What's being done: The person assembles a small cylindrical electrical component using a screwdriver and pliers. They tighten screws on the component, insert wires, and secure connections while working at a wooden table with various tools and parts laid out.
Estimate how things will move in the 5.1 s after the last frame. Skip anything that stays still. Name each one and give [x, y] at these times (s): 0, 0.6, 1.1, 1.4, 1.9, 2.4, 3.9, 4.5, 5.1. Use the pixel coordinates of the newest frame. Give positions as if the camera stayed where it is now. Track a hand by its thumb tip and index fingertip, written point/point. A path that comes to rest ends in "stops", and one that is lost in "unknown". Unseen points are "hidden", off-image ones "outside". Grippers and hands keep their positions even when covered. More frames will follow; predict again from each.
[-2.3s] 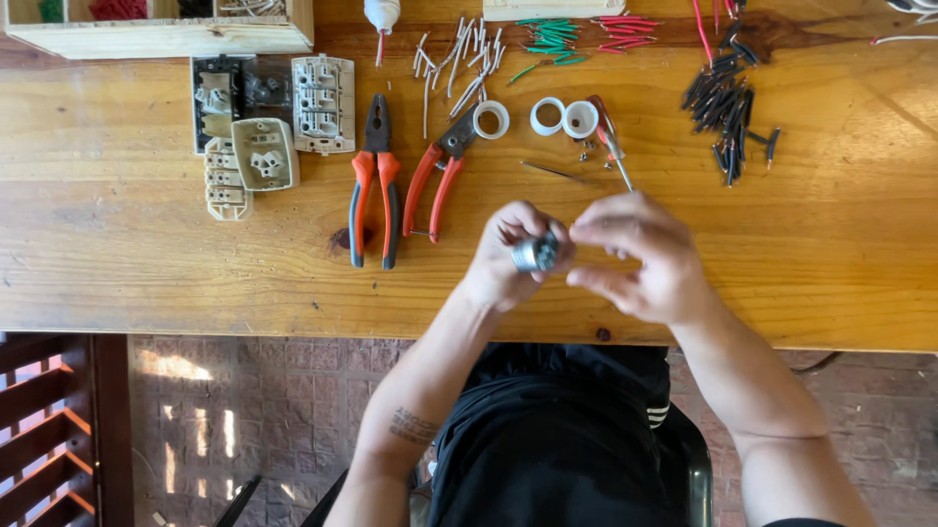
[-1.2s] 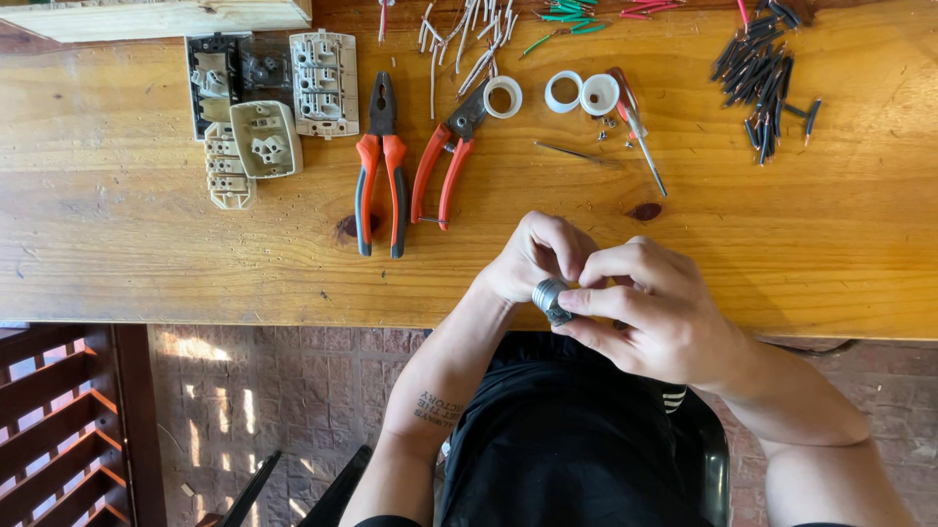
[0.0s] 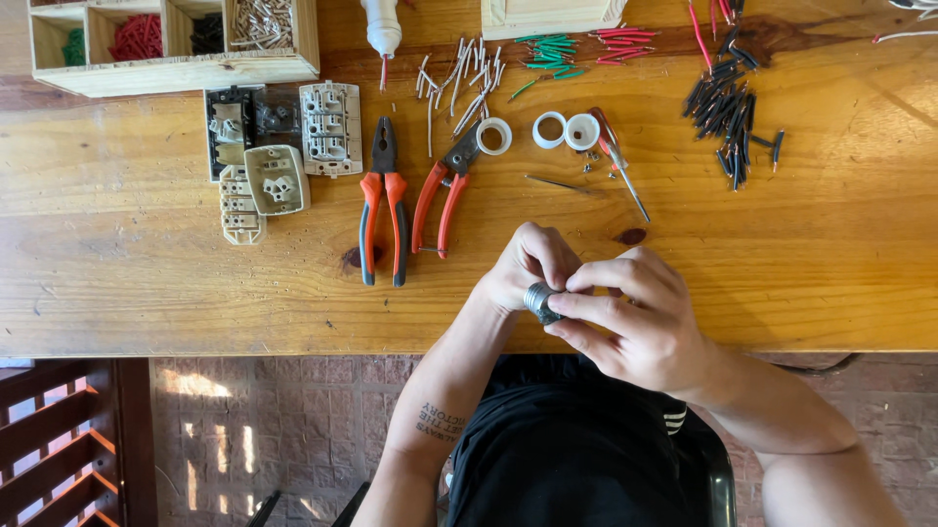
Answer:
threaded metal lamp socket: [542, 303] [545, 298] [539, 293] [542, 286] [522, 206] [544, 207] [547, 223] stops
left hand: [564, 316]/[559, 297] [564, 301]/[560, 287] [558, 296]/[555, 280] [555, 293]/[553, 278] [538, 200]/[532, 193] [546, 205]/[558, 197] [567, 226]/[572, 212] [568, 230]/[571, 216] [560, 219]/[566, 216]
right hand: [550, 313]/[546, 299] [552, 311]/[550, 296] [548, 303]/[545, 287] [564, 307]/[564, 276] [617, 183]/[619, 181] [615, 176]/[620, 180] [555, 227]/[568, 225] [552, 229]/[570, 225] [565, 220]/[586, 205]

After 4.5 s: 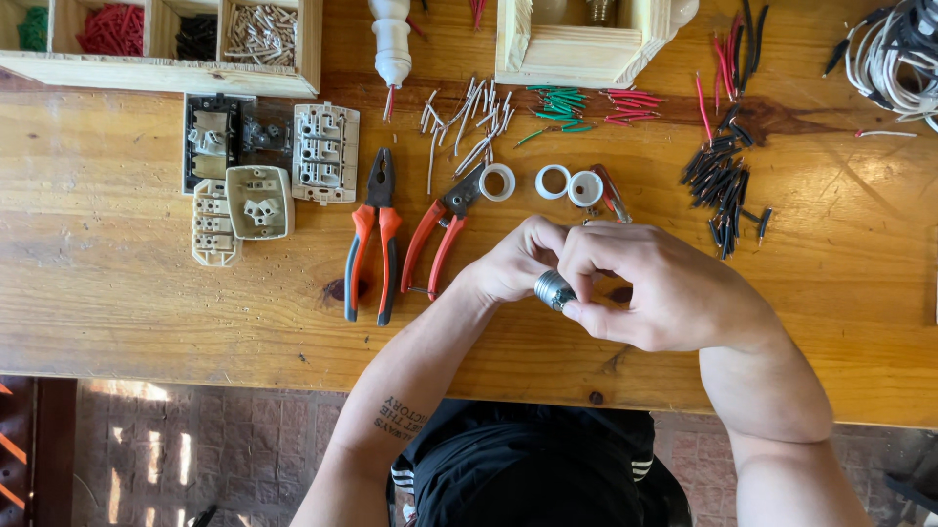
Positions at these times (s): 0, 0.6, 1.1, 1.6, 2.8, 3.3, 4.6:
threaded metal lamp socket: [554, 290] [557, 289] [546, 286] [512, 265] [538, 276] [547, 285] [543, 289]
metal tweezers: hidden hidden hidden hidden [611, 301] [586, 275] [598, 330]
left hand: [569, 290]/[572, 275] [569, 286]/[573, 282] [548, 286]/[564, 277] [520, 263]/[527, 257] [547, 277]/[557, 266] [558, 285]/[566, 274] [552, 291]/[566, 283]
right hand: [566, 304]/[586, 306] [581, 298]/[605, 288] [627, 242]/[643, 225] [570, 252]/[579, 246] [577, 297]/[576, 297] [565, 283]/[566, 274] [569, 313]/[569, 322]

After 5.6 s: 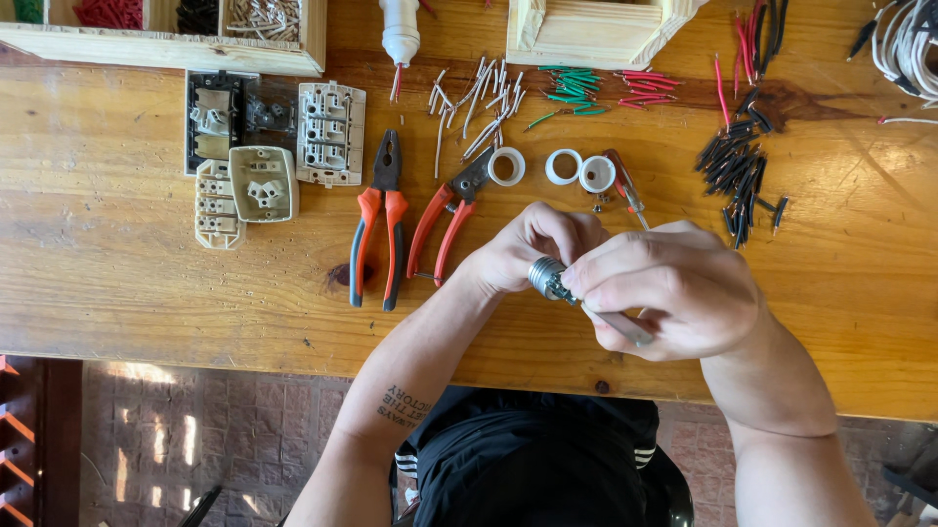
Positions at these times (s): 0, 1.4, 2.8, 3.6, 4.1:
threaded metal lamp socket: [551, 278] [550, 272] [552, 276] [530, 242] [526, 244]
metal tweezers: [610, 318] [622, 331] [619, 294] [635, 195] [634, 213]
left hand: [561, 282]/[572, 274] [561, 268]/[564, 269] [557, 268]/[567, 271] [528, 241]/[545, 233] [535, 245]/[542, 237]
right hand: [576, 304]/[579, 306] [600, 329]/[595, 307] [594, 297]/[597, 276] [622, 209]/[625, 198] [627, 222]/[625, 210]

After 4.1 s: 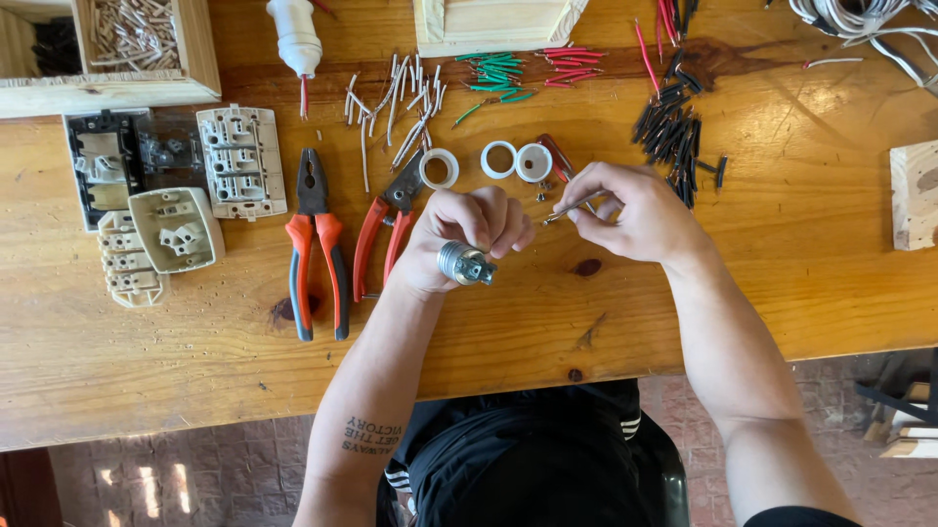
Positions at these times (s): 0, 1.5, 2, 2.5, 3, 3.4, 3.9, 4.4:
threaded metal lamp socket: [465, 263] [473, 273] [474, 272] [473, 272] [482, 286] [498, 290] [506, 294] [509, 299]
metal tweezers: [577, 205] [594, 233] [593, 232] [595, 231] [611, 248] [532, 255] stops
small metal screw: [548, 221] [556, 228] [558, 227] [556, 227] [567, 288] [506, 325] stops
left hand: [474, 263]/[481, 252] [480, 276]/[491, 261] [480, 274]/[491, 259] [480, 278]/[491, 261] [485, 284]/[503, 275] [503, 289]/[518, 277] [515, 300]/[533, 282] [518, 297]/[539, 285]
right hand: [572, 214]/[567, 203] [583, 228]/[587, 232] [580, 229]/[584, 232] [584, 229]/[588, 234] [606, 256]/[617, 245] [518, 287]/[512, 269] [526, 273]/[510, 266] [527, 275]/[517, 269]

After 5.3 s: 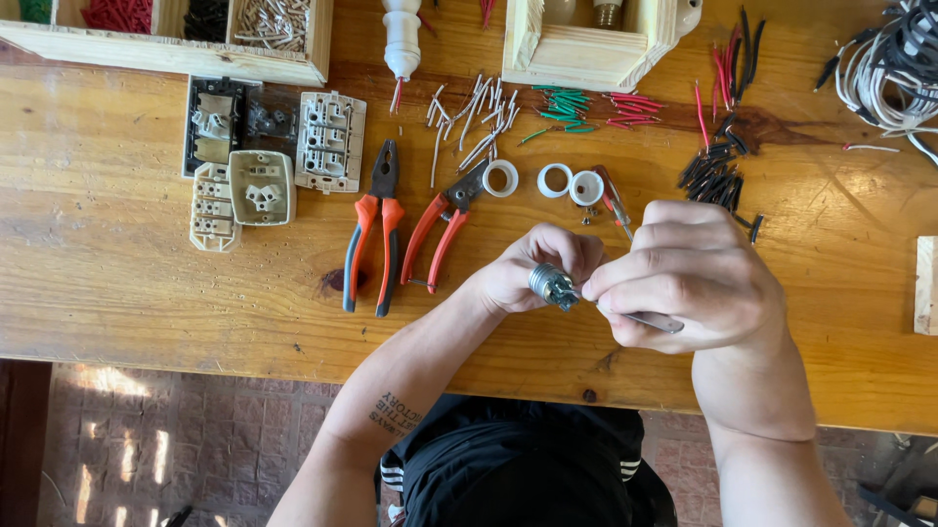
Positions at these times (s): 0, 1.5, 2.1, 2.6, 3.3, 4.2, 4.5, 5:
threaded metal lamp socket: [554, 285] [558, 293] [555, 285] [554, 284] [550, 285] [547, 277] [542, 268] [539, 261]
metal tweezers: [633, 313] [614, 290] [614, 293] [621, 301] [615, 294] [620, 280] [626, 288] [619, 211]
left hand: [563, 282]/[570, 282] [561, 290]/[572, 288] [560, 282]/[566, 283] [561, 283]/[563, 281] [558, 282]/[560, 280] [554, 274]/[560, 272] [549, 269]/[555, 263] [544, 261]/[555, 253]
right hand: [606, 325]/[601, 303] [592, 289]/[593, 281] [593, 283]/[601, 285] [599, 290]/[602, 288] [596, 290]/[602, 284] [595, 282]/[607, 272] [595, 280]/[603, 278] [632, 233]/[619, 231]

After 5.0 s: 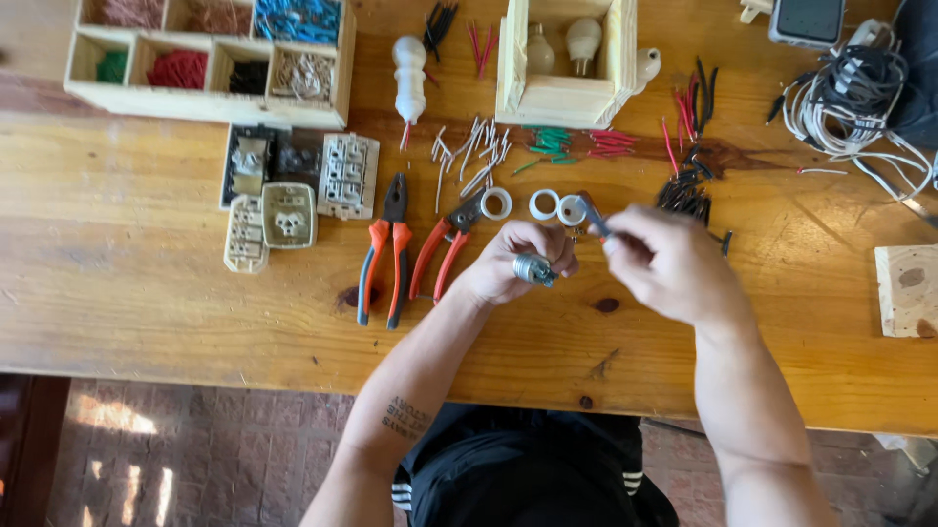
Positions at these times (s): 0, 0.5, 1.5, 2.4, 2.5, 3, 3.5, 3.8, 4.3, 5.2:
metal tweezers: [598, 222] hidden hidden hidden hidden hidden [599, 273] [588, 280] [600, 251] [590, 281]
left hand: [538, 268]/[547, 263] [551, 274]/[556, 266] [550, 286]/[542, 283] [547, 284]/[545, 275] [549, 286]/[548, 275] [550, 287]/[545, 278] [533, 280]/[533, 273] [535, 278]/[533, 269] [532, 277]/[536, 269] [548, 278]/[548, 270]
right hand: [610, 240]/[600, 240] [590, 268]/[593, 257] [525, 288]/[517, 280] [537, 287]/[529, 277] [538, 288]/[530, 279] [533, 292]/[529, 282] [606, 260]/[606, 247] [600, 281]/[606, 271] [601, 266]/[607, 260] [578, 278]/[571, 282]

